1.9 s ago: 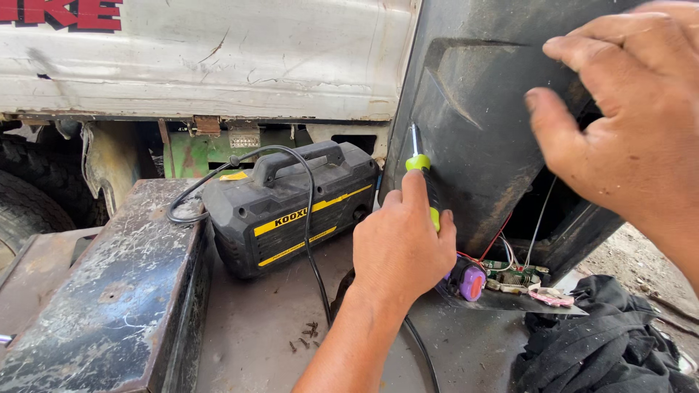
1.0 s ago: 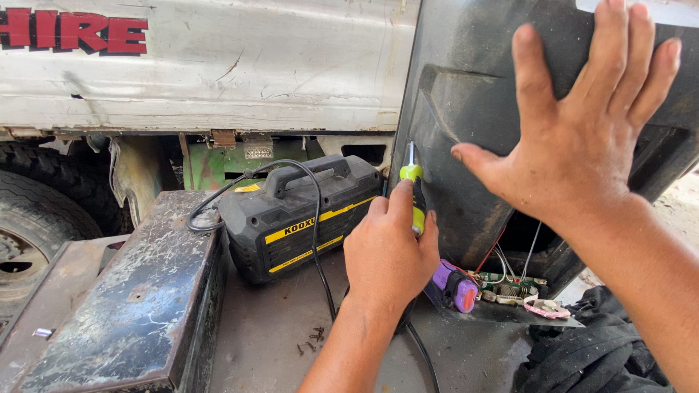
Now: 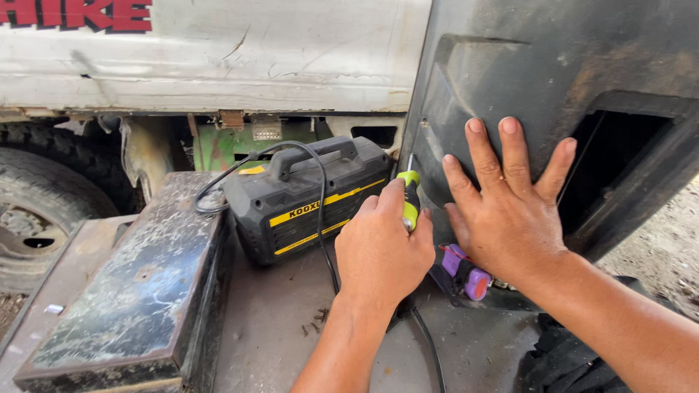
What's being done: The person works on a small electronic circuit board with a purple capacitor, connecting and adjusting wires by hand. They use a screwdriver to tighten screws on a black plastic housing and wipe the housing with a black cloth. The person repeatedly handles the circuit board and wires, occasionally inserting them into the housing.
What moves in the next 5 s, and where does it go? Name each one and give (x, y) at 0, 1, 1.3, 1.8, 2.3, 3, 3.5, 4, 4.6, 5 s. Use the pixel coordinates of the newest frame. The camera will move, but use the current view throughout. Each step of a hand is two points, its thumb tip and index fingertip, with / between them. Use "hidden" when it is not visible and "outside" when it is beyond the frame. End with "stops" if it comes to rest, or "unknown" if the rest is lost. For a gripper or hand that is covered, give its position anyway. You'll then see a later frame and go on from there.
green and black screwdriver: (408, 183) (418, 159) (419, 162) (428, 143) (415, 141) stops
black plastic speaker housing: (557, 93) (544, 90) (546, 85) (559, 66) (546, 73) (549, 77) (551, 84) (558, 76) (574, 84) (570, 83)
left hand: (425, 214)/(400, 182) (440, 200)/(407, 165) (445, 212)/(413, 174) (438, 158)/(416, 153) (429, 159)/(410, 162) (429, 146)/(402, 165) (413, 149)/(411, 169) (432, 173)/(403, 165) (433, 165)/(401, 163) (425, 149)/(400, 164)
right hand: (451, 219)/(450, 169) (446, 220)/(450, 181) (454, 214)/(454, 175) (477, 181)/(584, 107) (457, 180)/(559, 109) (466, 159)/(486, 146) (463, 163)/(479, 149) (463, 163)/(483, 145) stops

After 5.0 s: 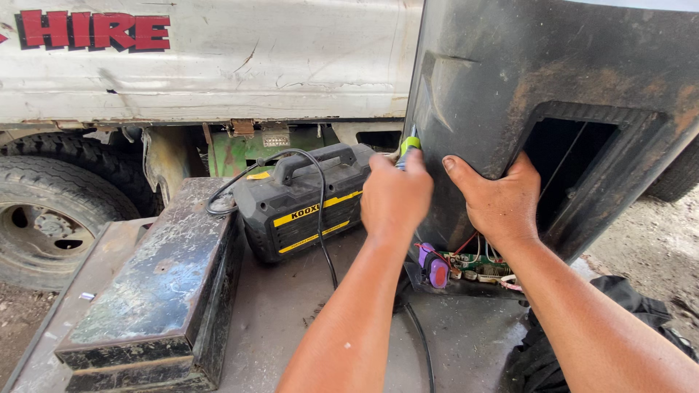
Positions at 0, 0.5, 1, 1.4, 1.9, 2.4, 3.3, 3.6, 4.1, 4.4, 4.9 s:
green and black screwdriver: (411, 145) (409, 148) (403, 154) (391, 186) (361, 213) (354, 219) (333, 245) (331, 241) (326, 251) (332, 257) (356, 281)
black plastic speaker housing: (546, 93) (543, 94) (537, 96) (528, 97) (549, 83) (547, 92) stops
left hand: (418, 153)/(396, 167) (404, 152)/(419, 176) (392, 156)/(408, 173) (385, 198)/(392, 222) (336, 236)/(345, 251) (325, 244)/(340, 246) (325, 257)/(316, 255) (322, 250)/(316, 249) (320, 267)/(309, 249) (319, 277)/(315, 259) (370, 255)/(363, 250)
right hand: (450, 161)/(471, 148) (451, 162)/(472, 152) (442, 167)/(464, 150) (451, 159)/(473, 141) (458, 165)/(498, 144) (391, 160)/(396, 139) (410, 212)/(409, 208) (420, 243)/(418, 237) (420, 242)/(430, 233) (487, 227)/(500, 225) (507, 277)/(517, 255)

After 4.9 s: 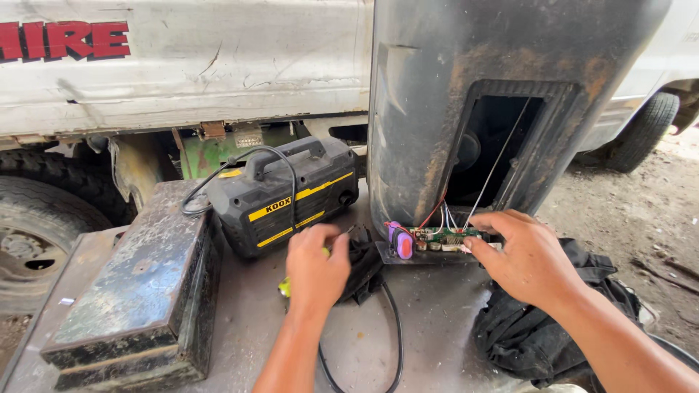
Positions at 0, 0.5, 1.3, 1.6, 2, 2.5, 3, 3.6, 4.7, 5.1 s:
circuit board panel with purple cell: (439, 243) (449, 236) (455, 244) (467, 236) (474, 220) (471, 213) (474, 215) (473, 216) (487, 213) (468, 230)
left hand: (344, 234)/(338, 231) (418, 238)/(378, 207) (439, 249)/(444, 237) (444, 243)/(450, 228) (458, 230)/(454, 208) (452, 222)/(449, 205) (457, 224)/(452, 205) (445, 223)/(452, 211) (467, 219)/(471, 209) (457, 236)/(454, 218)
right hand: (468, 243)/(477, 224) (459, 251)/(466, 225) (500, 240)/(495, 232) (538, 225)/(525, 218) (548, 218)/(533, 204) (539, 213)/(535, 196) (537, 209)/(532, 191) (544, 204)/(532, 193) (553, 188)/(531, 183) (527, 224)/(509, 213)

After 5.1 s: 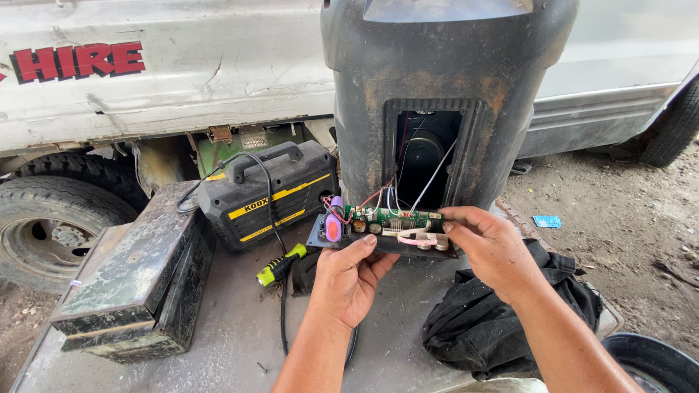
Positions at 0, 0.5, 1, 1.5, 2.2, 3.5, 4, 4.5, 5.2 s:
circuit board panel with purple cell: (388, 231) (394, 238) (394, 240) (400, 240) (405, 239) (403, 236) (404, 232) (400, 233) (392, 217)
left hand: (371, 237)/(373, 221) (387, 248)/(382, 225) (385, 246)/(384, 226) (392, 247)/(397, 232) (395, 247)/(401, 234) (393, 245)/(397, 227) (394, 245)/(396, 225) (374, 234)/(376, 223) (369, 231)/(364, 210)
right hand: (448, 226)/(439, 216) (421, 199)/(419, 182) (419, 180)/(410, 156) (453, 177)/(441, 163) (463, 175)/(450, 168) (469, 181)/(461, 172) (439, 221)/(443, 208) (445, 214)/(436, 215) (412, 251)/(424, 203)

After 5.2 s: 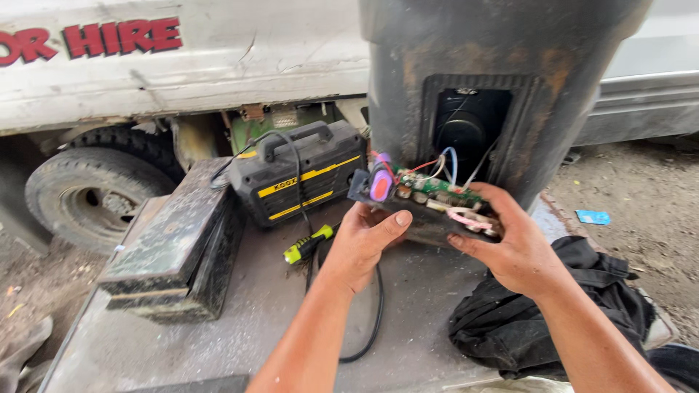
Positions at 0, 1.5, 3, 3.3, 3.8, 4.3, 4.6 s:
small black cloth: (325, 251) (408, 246) (414, 230) (433, 238) (415, 236) (434, 248) (437, 251)
left hand: (404, 215)/(399, 193) (398, 222)/(397, 220) (433, 267)/(406, 203) (431, 254)/(415, 202) (417, 262)/(388, 206) (435, 280)/(410, 211) (436, 273)/(400, 206)
right hand: (448, 239)/(465, 189) (443, 257)/(468, 193) (454, 198)/(461, 172) (452, 196)/(457, 171) (449, 197)/(453, 184) (452, 196)/(455, 185) (454, 194)/(457, 183)

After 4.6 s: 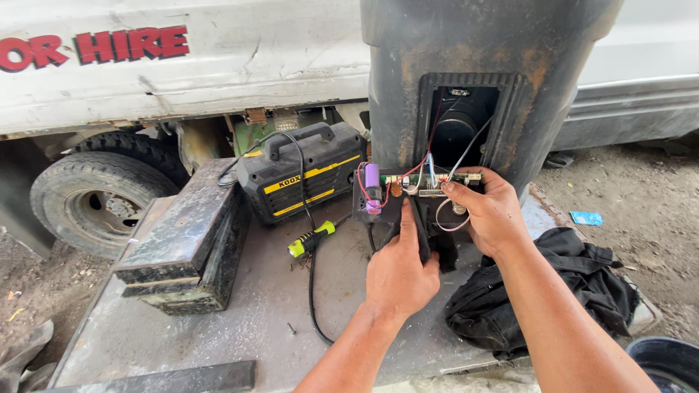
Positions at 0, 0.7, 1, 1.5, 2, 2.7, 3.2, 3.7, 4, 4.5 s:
circuit board panel with purple cell: (421, 192) (417, 192) (415, 194) (420, 185) (425, 184) (424, 186) (419, 181) (421, 185) (420, 175) (426, 185)
small black cloth: (434, 238) (439, 244) (412, 233) (345, 225) (372, 213) (391, 221) (450, 225) (467, 247) (450, 223) (401, 213)
left hand: (433, 260)/(399, 197) (426, 269)/(414, 201) (405, 261)/(389, 200) (354, 233)/(347, 216) (370, 205)/(363, 185) (393, 210)/(381, 191) (441, 250)/(431, 197) (453, 257)/(448, 219) (433, 240)/(425, 195) (404, 218)/(385, 190)

